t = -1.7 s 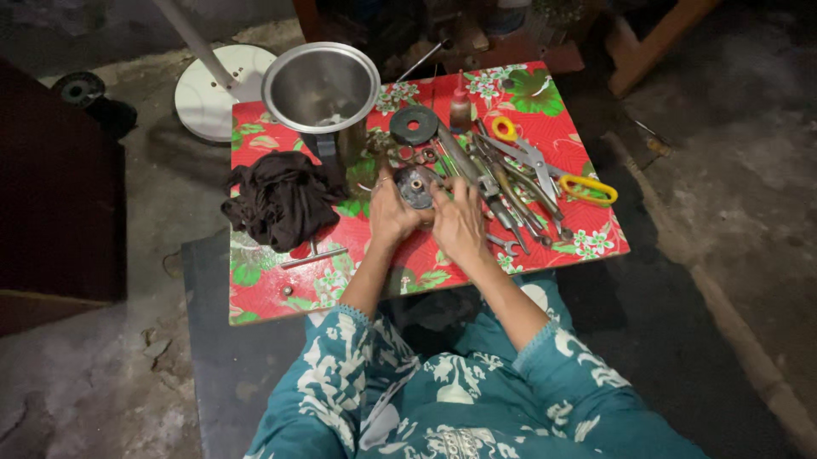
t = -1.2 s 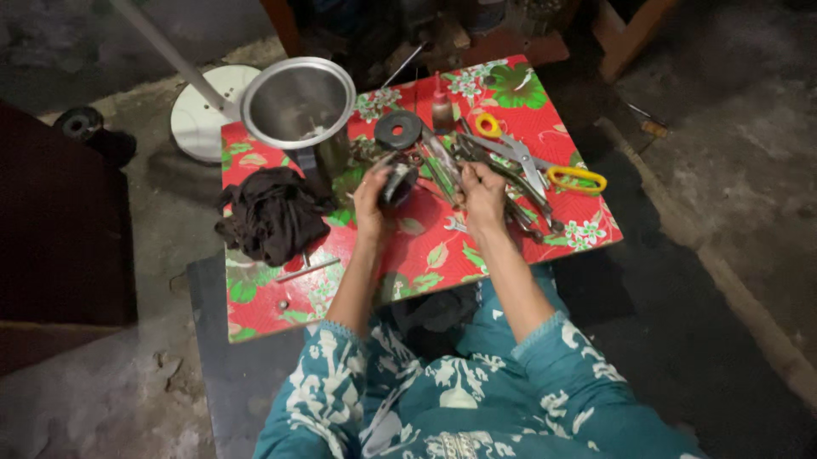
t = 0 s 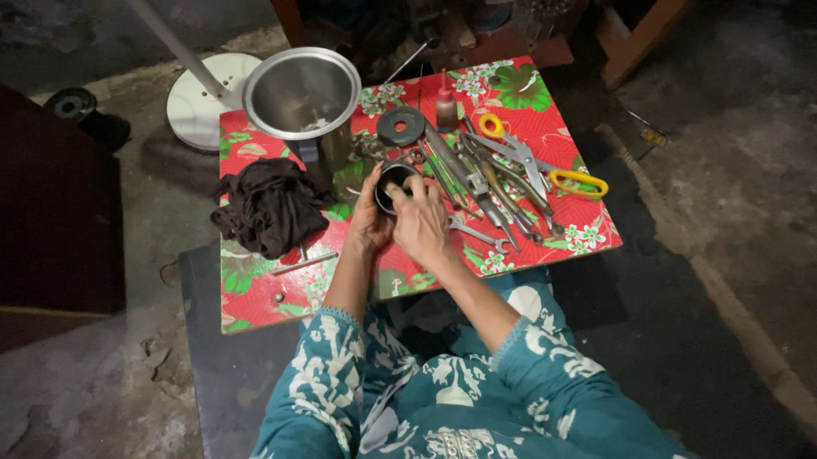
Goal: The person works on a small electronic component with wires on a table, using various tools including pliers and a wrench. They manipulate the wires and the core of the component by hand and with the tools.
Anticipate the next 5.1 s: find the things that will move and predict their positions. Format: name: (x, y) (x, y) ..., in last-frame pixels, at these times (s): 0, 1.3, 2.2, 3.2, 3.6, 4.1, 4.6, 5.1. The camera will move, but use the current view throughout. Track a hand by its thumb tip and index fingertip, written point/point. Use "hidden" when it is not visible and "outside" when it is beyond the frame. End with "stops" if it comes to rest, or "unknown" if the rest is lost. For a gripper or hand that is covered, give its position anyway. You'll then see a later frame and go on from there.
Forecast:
round metal cup-shaped housing: (394, 187) (393, 195) (400, 195) (397, 193) (391, 191) (411, 200) (407, 169) (420, 189)
small brown piece of sandpaper: (401, 191) hidden hidden hidden (396, 194) (445, 180) (458, 182) (454, 182)
left hand: (374, 170)/(390, 163) (385, 171)/(398, 161) (387, 168)/(400, 163) (379, 168)/(395, 159) (373, 166)/(388, 161) (387, 170)/(397, 169) (396, 178)/(395, 136) (417, 222)/(418, 181)
right hand: (400, 207)/(390, 185) (429, 205)/(417, 195) (427, 195)/(414, 186) (404, 219)/(395, 215) (393, 194)/(398, 184) (441, 184)/(438, 175) (451, 185)/(457, 172) (449, 183)/(454, 170)

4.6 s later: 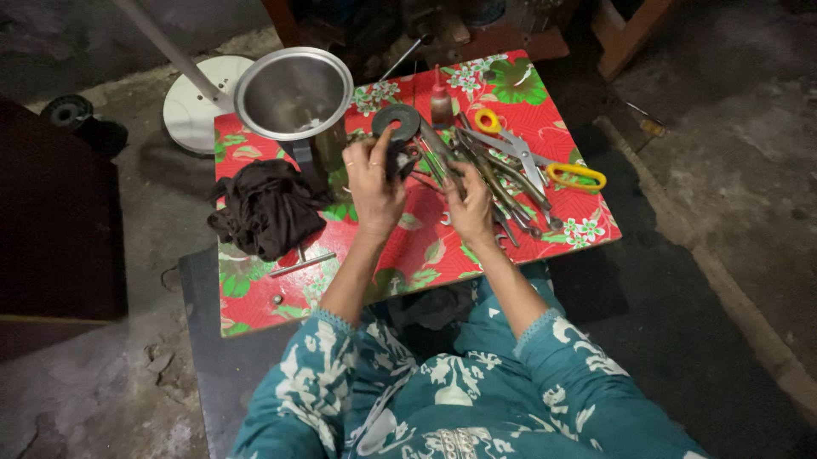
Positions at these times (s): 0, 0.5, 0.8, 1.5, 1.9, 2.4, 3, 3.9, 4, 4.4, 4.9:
round metal cup-shaped housing: (396, 166) (412, 185) stops
small brown piece of sandpaper: (453, 177) (450, 177) (444, 171) (438, 176) (425, 176) (430, 183) (431, 183) (422, 190) (422, 189) (426, 181) (421, 183)
left hand: (390, 175)/(387, 132) (413, 219)/(412, 177) (442, 219)/(424, 172) (413, 185)/(410, 171) (424, 189)/(410, 173) (405, 172)/(406, 176) (413, 184)/(412, 167) (413, 192)/(412, 186) (415, 193)/(414, 185) (418, 188)/(418, 174) (407, 168)/(407, 174)
right hand: (446, 180)/(452, 167) (444, 179)/(449, 165) (445, 180)/(451, 164) (434, 187)/(442, 169) (433, 185)/(444, 174) (423, 198)/(427, 166) (426, 193)/(426, 176) (431, 193)/(426, 189) (432, 191)/(427, 191) (441, 181)/(440, 180) (417, 189)/(422, 175)

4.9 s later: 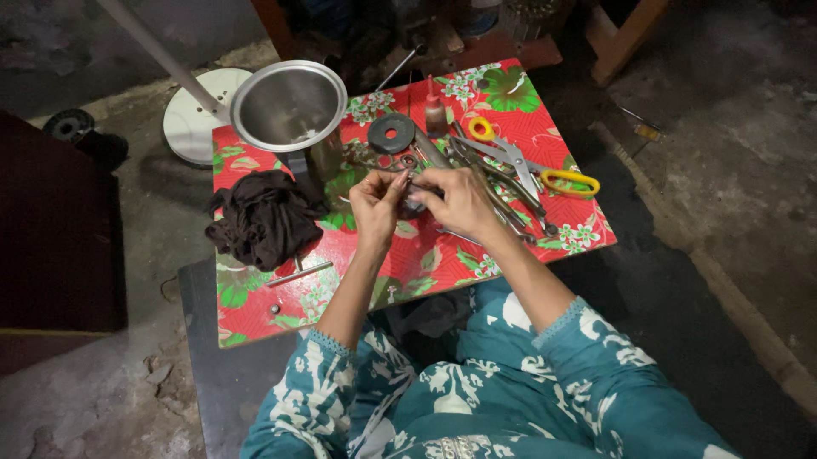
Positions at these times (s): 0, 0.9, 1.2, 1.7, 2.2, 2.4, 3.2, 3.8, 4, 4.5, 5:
round metal cup-shaped housing: (410, 196) (394, 188) (386, 190) (375, 195) (380, 197) (382, 199) (386, 200) stops
small brown piece of sandpaper: (417, 189) (417, 181) (405, 180) (397, 192) (394, 191) (394, 193) (403, 197) (391, 196) (400, 191) (390, 207) hidden
left hand: (403, 175)/(403, 180) (406, 223)/(391, 161) (377, 192)/(378, 161) (347, 177)/(378, 160) (355, 178)/(378, 170) (362, 176)/(379, 171) (372, 175)/(387, 174) (367, 173)/(389, 174) (365, 172)/(382, 173) stops
right hand: (414, 195)/(418, 181) (419, 185)/(413, 172) (411, 187)/(404, 175) (404, 193)/(402, 187) (399, 195)/(403, 190) (400, 195)/(403, 191) (401, 198)/(408, 198) (408, 213)/(401, 199) (402, 187)/(403, 186) (408, 213)/(401, 209) (409, 203)/(405, 193)

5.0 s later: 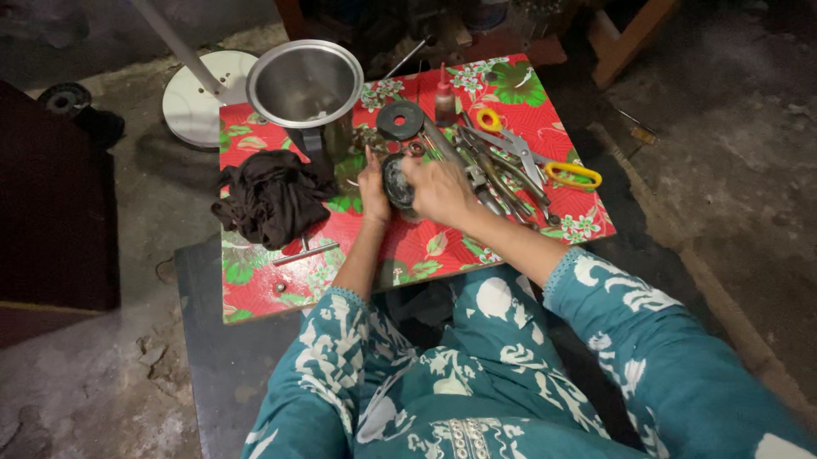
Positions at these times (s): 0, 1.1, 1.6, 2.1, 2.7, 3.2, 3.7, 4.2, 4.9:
small brown piece of sandpaper: hidden (414, 176) (409, 177) (442, 170) (421, 174) (417, 173) (418, 178) (420, 174) (435, 174)
left hand: (371, 156)/(395, 157) (377, 157)/(397, 159) (378, 159)/(391, 155) (385, 159)/(394, 152) (387, 159)/(401, 154) (386, 165)/(396, 154) (372, 160)/(390, 157) (377, 168)/(384, 161) (379, 157)/(391, 162)
right hand: (419, 185)/(415, 175) (417, 179)/(421, 174) (421, 189)/(413, 177) (440, 168)/(442, 172) (419, 174)/(425, 177) (418, 167)/(422, 173) (422, 176)/(423, 181) (422, 168)/(426, 175) (438, 176)/(442, 185)

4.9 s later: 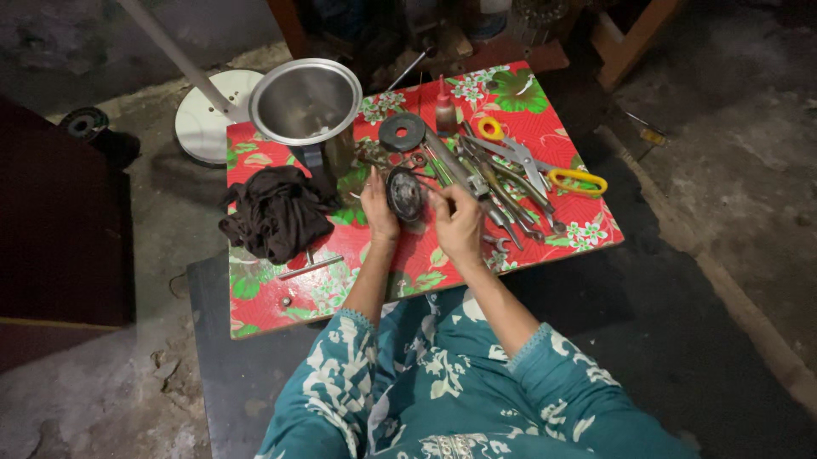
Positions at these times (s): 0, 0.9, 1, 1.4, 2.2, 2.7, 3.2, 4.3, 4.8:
small brown piece of sandpaper: (430, 191) (420, 187) (415, 187) (417, 187) (411, 180) (411, 182) (413, 187) (423, 188) (424, 191)
left hand: (377, 175)/(389, 178) (398, 177)/(400, 170) (399, 178)/(401, 170) (399, 176)/(400, 168) (396, 177)/(398, 170) (396, 180)/(398, 170) (394, 180)/(396, 170) (392, 180)/(393, 168) (382, 174)/(370, 159)
right hand: (433, 193)/(438, 201) (418, 182)/(426, 188) (417, 185)/(424, 187) (415, 186)/(423, 187) (414, 178)/(419, 180) (418, 179)/(420, 180) (411, 190)/(420, 193) (426, 193)/(422, 178) (426, 200)/(433, 177)

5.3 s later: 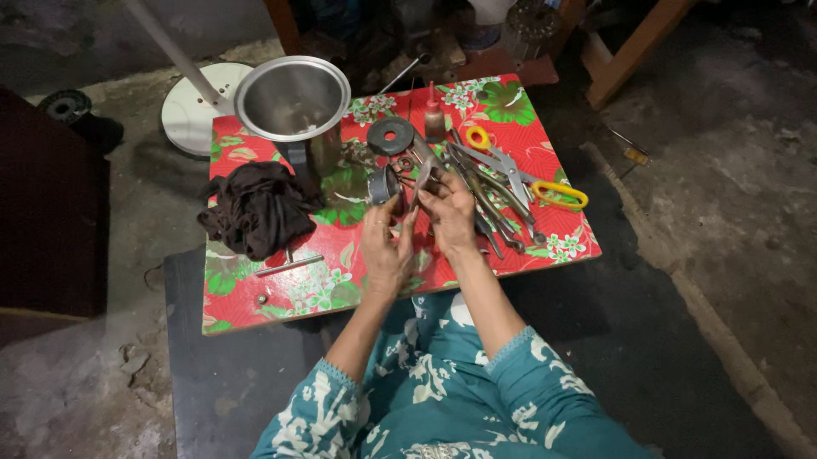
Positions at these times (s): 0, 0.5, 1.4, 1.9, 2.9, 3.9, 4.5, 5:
small brown piece of sandpaper: (423, 180) (416, 200) (412, 208) stops
left hand: (413, 213)/(398, 196) (405, 216)/(400, 210) (404, 201)/(400, 199) stops
right hand: (424, 195)/(431, 172) (413, 198)/(414, 184) (404, 220)/(404, 189) (411, 215)/(413, 196) (411, 208)/(413, 199) (418, 212)/(422, 207) (419, 208)/(417, 205) (415, 210)/(421, 210)

